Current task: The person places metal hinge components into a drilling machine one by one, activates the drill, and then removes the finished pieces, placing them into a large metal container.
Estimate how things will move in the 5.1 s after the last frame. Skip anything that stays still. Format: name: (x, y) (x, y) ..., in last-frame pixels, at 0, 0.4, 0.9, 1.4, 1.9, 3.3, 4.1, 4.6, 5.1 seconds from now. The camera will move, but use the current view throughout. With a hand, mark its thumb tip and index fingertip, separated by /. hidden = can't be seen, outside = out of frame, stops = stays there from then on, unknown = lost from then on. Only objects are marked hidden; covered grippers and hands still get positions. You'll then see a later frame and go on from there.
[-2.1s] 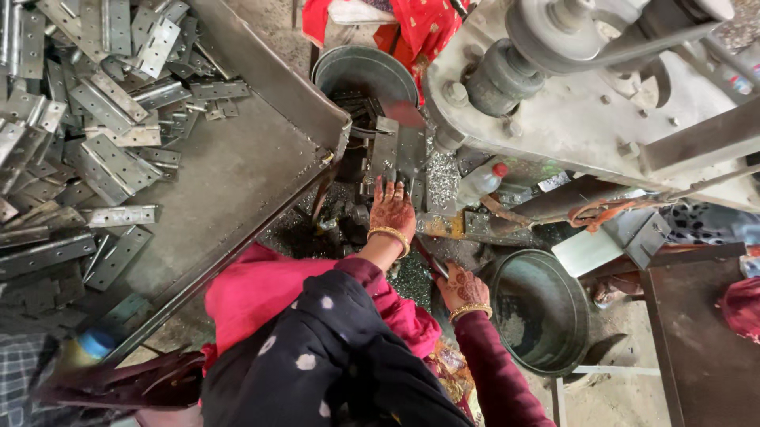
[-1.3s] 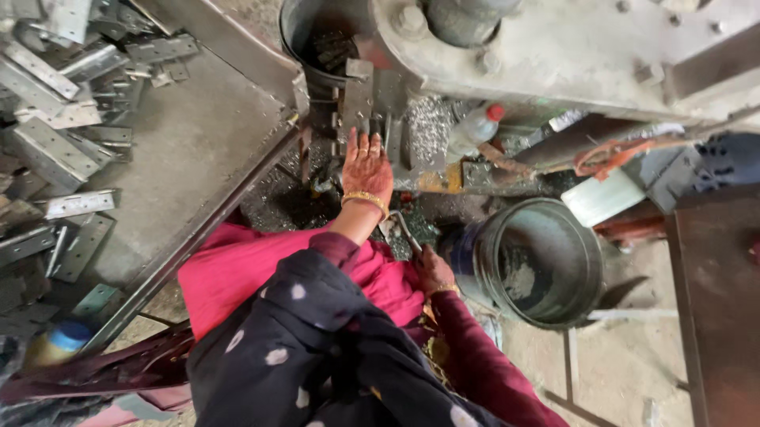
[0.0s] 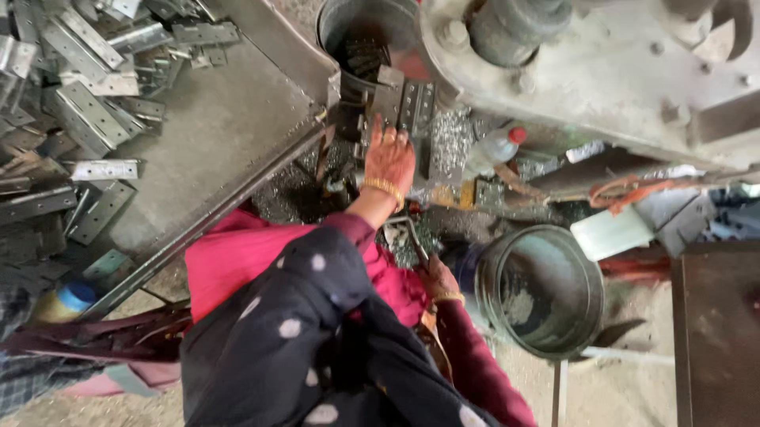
metal lever handle: (418, 243) (451, 236) (451, 236) (437, 221) (433, 230) (427, 242) (427, 234) (428, 233) (423, 245)
steel hinge: hidden hidden (76, 155) (256, 145) (412, 163) (415, 120) (417, 180) (403, 169) (409, 142)
left hand: (406, 155)/(405, 147) (390, 156)/(387, 130) (141, 144)/(65, 129) (246, 152)/(246, 148) (406, 187)/(401, 185) (404, 158)/(405, 149) (418, 181)/(425, 170) (402, 185)/(401, 170) (404, 168)/(401, 158)
right hand: (417, 265)/(429, 263) (413, 316)/(406, 285) (420, 256)/(420, 243) (451, 247)/(450, 221) (443, 250)/(451, 229) (438, 271)/(446, 266) (441, 255)/(449, 237) (437, 253)/(448, 239) (433, 269)/(440, 262)

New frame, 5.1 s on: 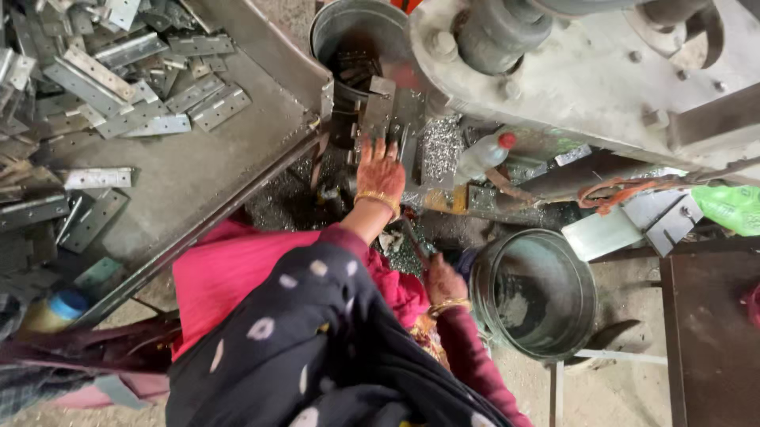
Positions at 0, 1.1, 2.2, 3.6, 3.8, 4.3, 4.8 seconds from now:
metal lever handle: (417, 244) (414, 238) (419, 224) (420, 228) (415, 244) (408, 250) (414, 246)
steel hinge: (399, 142) (410, 105) hidden hidden hidden hidden hidden
steel hinge: (220, 108) (220, 108) (276, 129) (404, 159) (406, 147) (400, 152) (402, 137)
left hand: (394, 168)/(392, 159) (402, 152)/(399, 135) (274, 154)/(270, 140) (398, 177)/(390, 161) (399, 180)/(392, 161) (392, 177)/(388, 157) (397, 165)/(391, 160)
right hand: (427, 268)/(433, 261) (418, 258)/(421, 247) (428, 237)/(448, 210) (441, 244)/(446, 230) (425, 259)/(434, 253) (411, 270)/(421, 261) (422, 272)/(434, 264)

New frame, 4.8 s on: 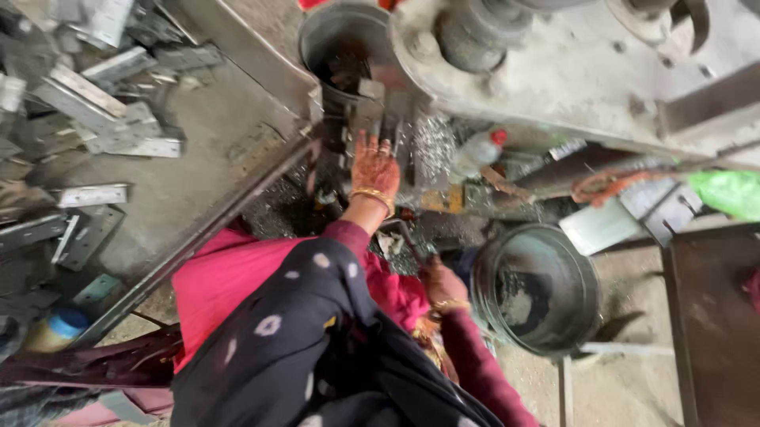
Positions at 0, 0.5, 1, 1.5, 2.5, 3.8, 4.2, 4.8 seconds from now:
metal lever handle: (412, 244) (413, 242) (415, 234) (415, 238) (415, 239) (413, 238) (412, 233) (414, 219)
steel hinge: (393, 135) (395, 119) (391, 162) (395, 156) (392, 150) (399, 115) (392, 105) hidden
left hand: (391, 163)/(386, 159) (395, 149)/(392, 131) (386, 196)/(386, 181) (400, 173)/(395, 170) (395, 167)/(388, 152) (396, 146)/(393, 132) (391, 149)/(389, 136) (259, 149)/(240, 111)
right hand: (422, 270)/(433, 262) (422, 272)/(433, 263) (424, 256)/(437, 236) (421, 255)/(435, 238) (423, 261)/(435, 255) (420, 266)/(435, 251) (423, 254)/(436, 243) (429, 235)/(439, 222)

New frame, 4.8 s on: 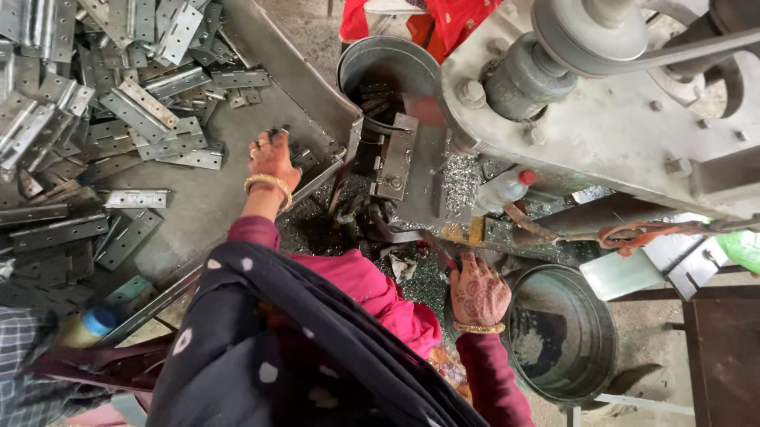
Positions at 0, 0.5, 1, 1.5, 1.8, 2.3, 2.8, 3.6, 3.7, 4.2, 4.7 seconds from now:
metal lever handle: (439, 251) (444, 258) (448, 261) (431, 276) (426, 282) (432, 278) (437, 277) (451, 269) (448, 266) (446, 266) (433, 275)
steel hinge: (297, 160) (281, 158) (424, 195) (422, 177) (420, 162) (427, 155) (438, 144) (436, 185) (442, 190) (424, 183) (423, 177)
left hand: (293, 170)/(279, 134) (293, 166)/(278, 154) (425, 218)/(426, 199) (415, 199)/(413, 181) (420, 184)/(416, 167) (419, 183)/(418, 168) (426, 173)/(423, 158) (437, 214)/(435, 202) (425, 204)/(430, 184) (415, 215)/(409, 214) (415, 203)/(414, 192)
right hand: (453, 269)/(465, 257) (453, 273)/(466, 255) (448, 272)/(462, 255) (427, 302)/(438, 291) (428, 300)/(441, 293) (428, 301)/(437, 293) (436, 303)/(446, 293) (451, 280)/(465, 263) (451, 279)/(465, 264) (449, 279)/(464, 262) (436, 297)/(447, 294)

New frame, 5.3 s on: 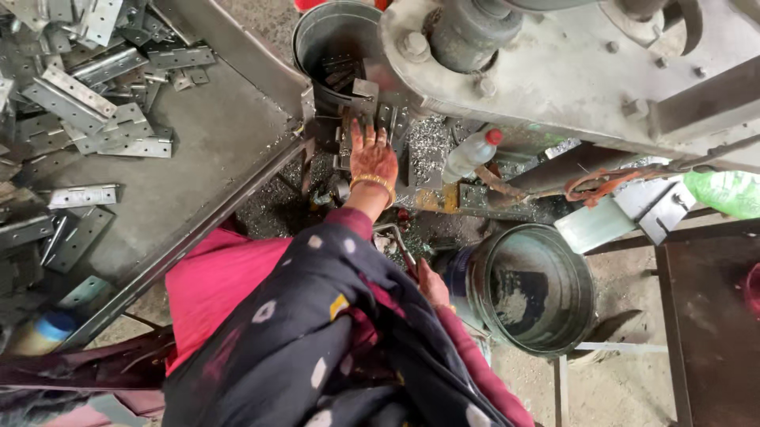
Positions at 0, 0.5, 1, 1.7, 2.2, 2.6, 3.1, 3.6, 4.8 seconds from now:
metal lever handle: (406, 253) (410, 247) (411, 235) (406, 229) (403, 229) (441, 249) (420, 244) (417, 231) (403, 252)
steel hinge: hidden hidden hidden hidden hidden (186, 158) (289, 185) (390, 173) (385, 156)
shiny steel hinge: hidden hidden hidden hidden (116, 105) (126, 169) stops
left hand: (380, 154)/(379, 146) (398, 154)/(394, 140) (295, 164)/(279, 151) (185, 101)/(167, 86) (152, 115)/(147, 102) (195, 182)/(175, 157) (276, 186)/(274, 168) (395, 202)/(391, 182) (381, 174)/(380, 154)
right hand: (408, 267)/(421, 263) (410, 271)/(417, 263) (437, 245)/(443, 237) (441, 238)/(447, 235) (428, 248)/(437, 234) (353, 388)/(342, 381) (417, 275)/(417, 240) (425, 251)/(435, 230) (410, 280)/(423, 266)

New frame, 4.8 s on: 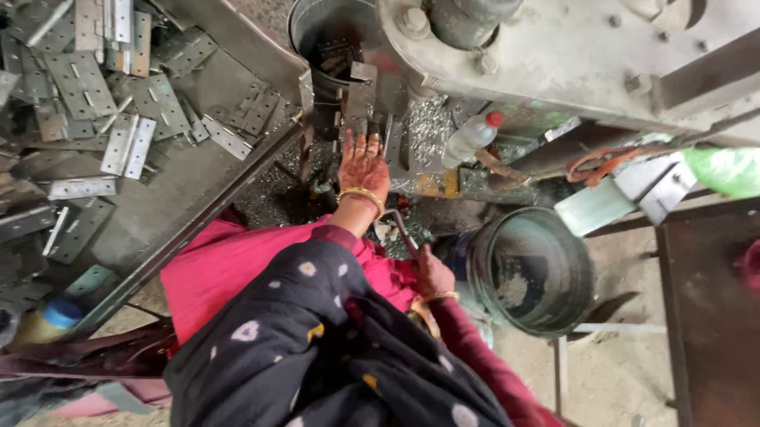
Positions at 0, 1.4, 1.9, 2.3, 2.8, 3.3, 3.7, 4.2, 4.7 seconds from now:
metal lever handle: (405, 235) (411, 235) (421, 224) (417, 214) (411, 236) (407, 240) (406, 240) (407, 240) (408, 212)
steel hinge: (386, 139) (395, 113) (398, 148) (392, 148) (391, 146) (391, 124) (394, 117) stops
left hand: (382, 157)/(381, 137) (386, 149)/(383, 135) (406, 162)/(404, 151) (390, 169)/(386, 154) (387, 163)/(384, 146) (392, 150)/(389, 134) (391, 143)/(387, 125) (385, 147)/(386, 130) (257, 123)/(247, 116)
right hand: (412, 263)/(425, 248) (421, 255)/(437, 234) (432, 223)/(445, 202) (427, 232)/(442, 214) (411, 255)/(421, 253) (409, 259)/(418, 255) (406, 260)/(414, 258) (410, 262)/(420, 255) (429, 206)/(441, 194)

